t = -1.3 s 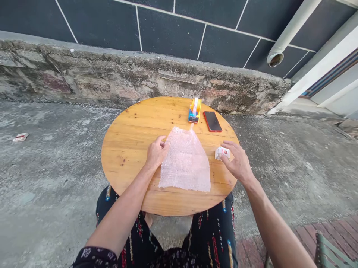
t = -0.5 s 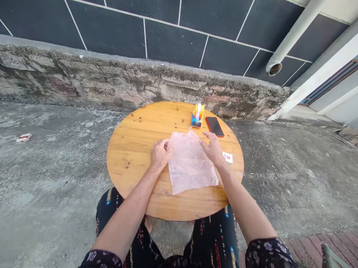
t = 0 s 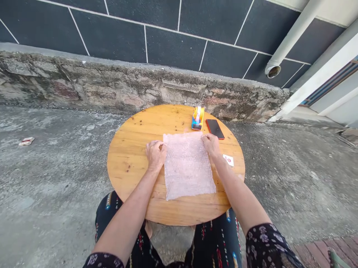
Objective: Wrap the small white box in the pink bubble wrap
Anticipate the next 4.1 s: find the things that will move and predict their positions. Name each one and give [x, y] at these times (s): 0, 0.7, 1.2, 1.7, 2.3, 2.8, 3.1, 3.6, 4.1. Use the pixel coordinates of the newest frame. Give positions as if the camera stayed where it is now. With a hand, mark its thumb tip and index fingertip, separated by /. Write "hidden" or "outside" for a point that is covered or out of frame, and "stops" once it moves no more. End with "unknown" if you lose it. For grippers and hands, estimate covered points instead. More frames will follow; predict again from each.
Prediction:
left hand: [165, 145]/[166, 147] [167, 149]/[168, 150] [167, 150]/[168, 147] [176, 161]/[178, 155] [178, 174]/[182, 156] [177, 175]/[181, 156] [178, 176]/[181, 155] [182, 174]/[185, 156] [171, 181]/[176, 169]
right hand: [203, 136]/[202, 141] [205, 146]/[204, 141] [197, 149]/[196, 146] [198, 150]/[195, 146] [200, 150]/[196, 144] [197, 154]/[194, 146] [202, 188]/[200, 169] [203, 178]/[200, 166] [196, 176]/[198, 163]

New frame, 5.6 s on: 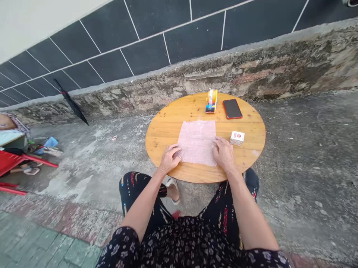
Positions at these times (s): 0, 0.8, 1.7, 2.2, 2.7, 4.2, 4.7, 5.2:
small white box: [237, 138] [237, 138] [237, 138] [237, 138] [237, 138] [189, 137] stops
right hand: [215, 147]/[211, 142] [212, 158]/[216, 146] [218, 155]/[218, 148] [221, 155]/[219, 150] [239, 145]/[247, 132] [195, 143]/[193, 133] stops

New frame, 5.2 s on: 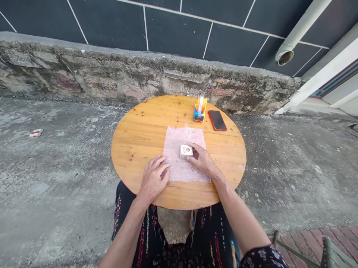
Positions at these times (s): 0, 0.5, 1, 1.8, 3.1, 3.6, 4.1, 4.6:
small white box: [186, 151] [191, 158] stops
left hand: [165, 171]/[171, 167] [167, 173]/[171, 170] [181, 177]/[185, 168] [181, 165]/[181, 167] [180, 169]/[181, 171] [183, 165]/[183, 166] [184, 158]/[184, 158] [185, 155]/[186, 155]
right hand: [189, 157]/[186, 143] [199, 185]/[196, 181] [200, 175]/[199, 177] [206, 171]/[204, 172] unknown

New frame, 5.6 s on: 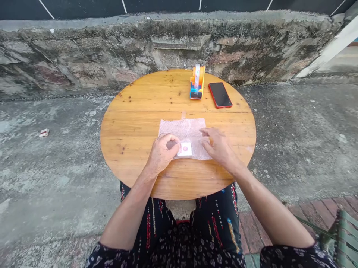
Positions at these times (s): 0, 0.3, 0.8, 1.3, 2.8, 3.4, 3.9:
pink bubble wrap sheet: [183, 138] [182, 137] [182, 138] [181, 140] [185, 138] [188, 136] [191, 135]
left hand: [177, 145]/[178, 145] [178, 145]/[179, 134] [170, 143]/[171, 134] [156, 158]/[153, 158] [175, 152]/[168, 152] [177, 152]/[176, 150] [180, 152]/[178, 154]
right hand: [202, 140]/[199, 133] [188, 156]/[182, 151] [187, 153]/[180, 150] [187, 153]/[182, 152] [186, 153]/[185, 153] stops

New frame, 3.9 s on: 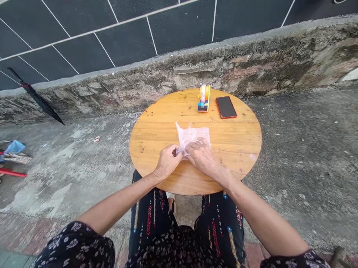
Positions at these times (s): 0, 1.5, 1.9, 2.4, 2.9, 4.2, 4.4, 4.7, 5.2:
pink bubble wrap sheet: [192, 139] [192, 145] [192, 144] [191, 144] [189, 141] [188, 141] [188, 141] [187, 140] [184, 140]
left hand: [182, 152]/[181, 154] [182, 161]/[188, 161] [182, 160]/[186, 162] [181, 160]/[184, 163] [181, 159]/[183, 163] [183, 159]/[184, 162] [182, 158]/[184, 162] [182, 159]/[183, 162] [180, 159]/[184, 161]
right hand: [186, 154]/[187, 152] [216, 161]/[217, 158] [203, 156]/[207, 153] [196, 154]/[199, 158] [197, 156]/[197, 159] [197, 150]/[199, 156] [198, 150]/[198, 154] [194, 152]/[194, 153] [188, 153]/[186, 153]

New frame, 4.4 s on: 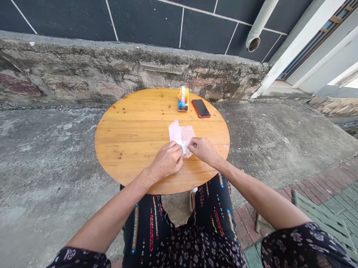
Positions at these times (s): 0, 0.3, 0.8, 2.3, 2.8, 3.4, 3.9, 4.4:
left hand: [179, 156]/[180, 159] [179, 156]/[180, 159] [177, 157]/[181, 158] [176, 156]/[184, 154] [176, 155]/[182, 155] [178, 155]/[184, 152] [180, 154]/[184, 153] [180, 152]/[182, 155]
right hand: [191, 146]/[191, 149] [189, 148]/[188, 149] [184, 150]/[181, 150] [188, 156]/[180, 145] [186, 150]/[179, 145] [184, 151]/[179, 143] [187, 151]/[180, 143] [188, 137]/[181, 135]

